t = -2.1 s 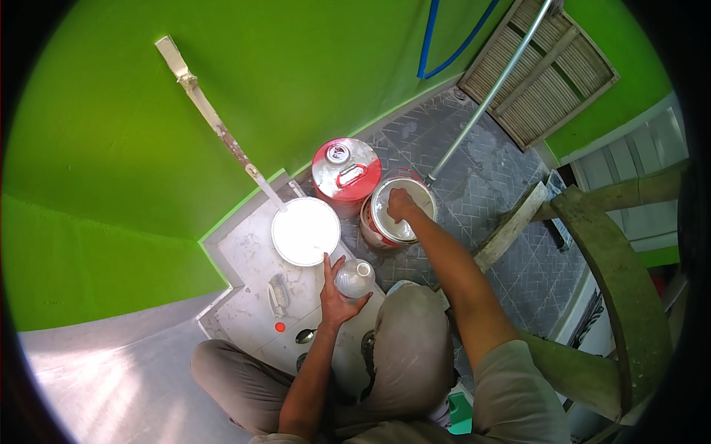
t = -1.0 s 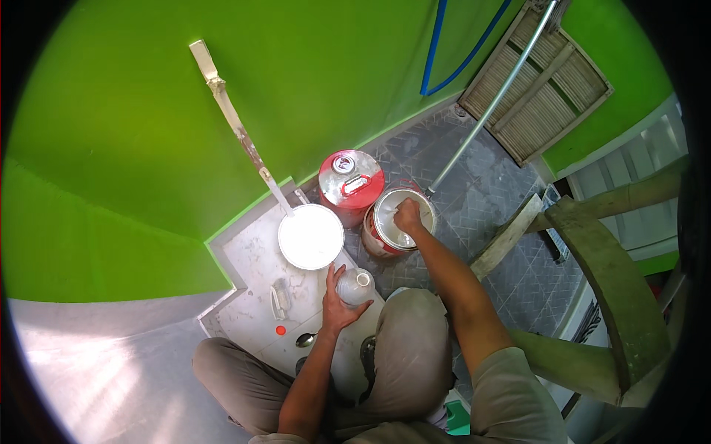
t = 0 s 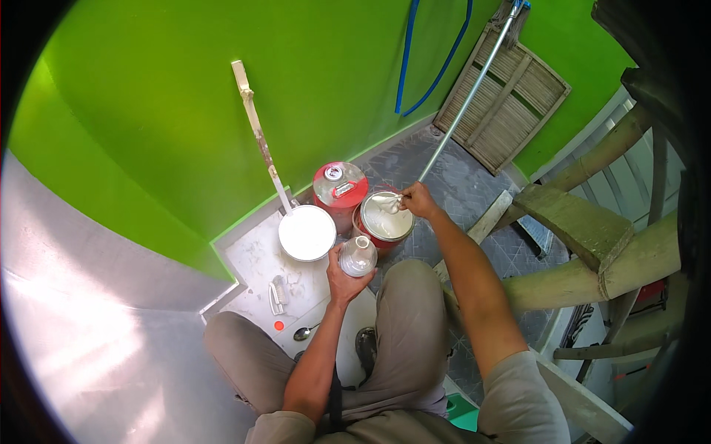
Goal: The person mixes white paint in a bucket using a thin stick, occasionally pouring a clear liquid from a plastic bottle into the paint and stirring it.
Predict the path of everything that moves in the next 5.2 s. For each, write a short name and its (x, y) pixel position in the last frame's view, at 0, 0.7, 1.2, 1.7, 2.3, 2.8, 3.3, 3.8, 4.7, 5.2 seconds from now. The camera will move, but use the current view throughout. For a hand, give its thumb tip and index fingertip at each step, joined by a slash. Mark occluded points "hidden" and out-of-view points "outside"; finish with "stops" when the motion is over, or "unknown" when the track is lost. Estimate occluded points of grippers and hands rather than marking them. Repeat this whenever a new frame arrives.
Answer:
clear plastic bottle: (357, 256) (348, 258) (350, 258) (364, 236) (375, 220) (374, 218) (378, 218) stops
small paint-covered scoop: (388, 201) (386, 216) (381, 209) (405, 186) (416, 180) (413, 184) (414, 188) (417, 188) (414, 191) (412, 193)
left hand: (376, 268)/(346, 244) (364, 270)/(332, 247) (366, 270)/(335, 245) (380, 251)/(349, 224) (386, 240)/(359, 209) (384, 237)/(359, 206) (387, 239)/(362, 206) stops
right hand: (405, 197)/(398, 195) (397, 215)/(391, 211) (387, 211)/(382, 207) (414, 184)/(408, 181) (427, 172)/(419, 168) (429, 175)/(415, 168) (429, 178)/(415, 174) (432, 178)/(419, 179) (421, 176)/(423, 179) (419, 184)/(425, 183)

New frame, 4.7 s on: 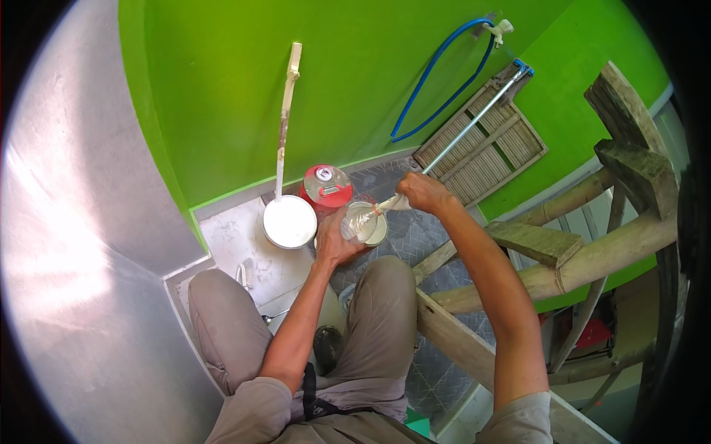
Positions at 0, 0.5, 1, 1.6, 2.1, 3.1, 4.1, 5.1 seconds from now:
right hand: (402, 192)/(403, 195) (400, 198)/(404, 199) (398, 199)/(402, 200) (396, 202)/(401, 203) (392, 205)/(399, 207) (389, 205)/(395, 206) stops

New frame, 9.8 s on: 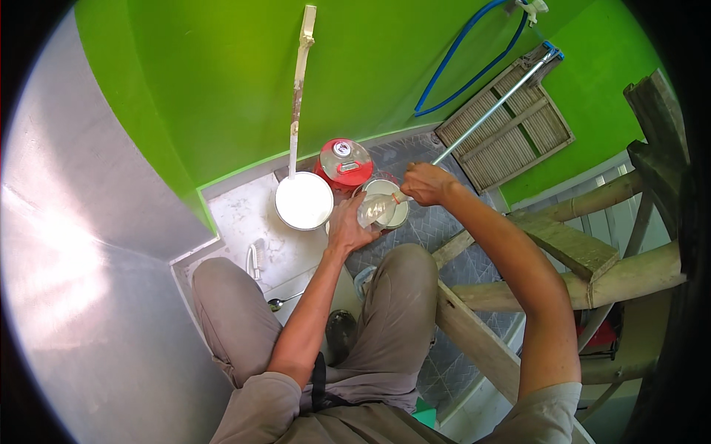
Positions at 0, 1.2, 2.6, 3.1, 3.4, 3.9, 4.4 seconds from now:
clear plastic bottle: (377, 211) (378, 209) (339, 248) (331, 253) stops
left hand: (376, 232)/(362, 193) (378, 230)/(364, 190) (350, 264)/(329, 229) stops
right hand: (407, 191)/(415, 192) (401, 193)/(405, 191) (369, 216)/(365, 213) (368, 209)/(368, 210) stops

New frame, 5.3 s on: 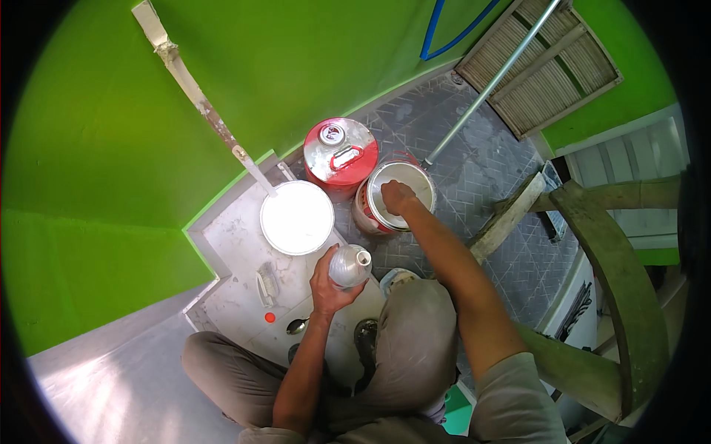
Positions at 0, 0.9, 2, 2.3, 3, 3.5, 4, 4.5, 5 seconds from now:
clear plastic bottle: (350, 266) (349, 266) (352, 265) (356, 262) (365, 240) (375, 221) (385, 215) stops
small paint-covered scoop: hidden hidden (392, 186) (390, 182) (410, 180) (431, 177) (439, 179) (438, 187) (435, 185)
left hand: (363, 277)/(335, 246) (363, 278)/(334, 246) (366, 278)/(336, 246) (370, 275)/(341, 243) (377, 257)/(344, 221) (388, 244)/(359, 203) (395, 240)/(367, 197) (397, 237)/(364, 191) (395, 240)/(368, 191)
right hand: (389, 204)/(387, 195) (383, 193)/(384, 189) (391, 187)/(388, 182) (400, 185)/(397, 179) (425, 179)/(422, 169) (454, 175)/(449, 165) (464, 176)/(458, 164) (462, 184)/(453, 171) (458, 184)/(447, 170)

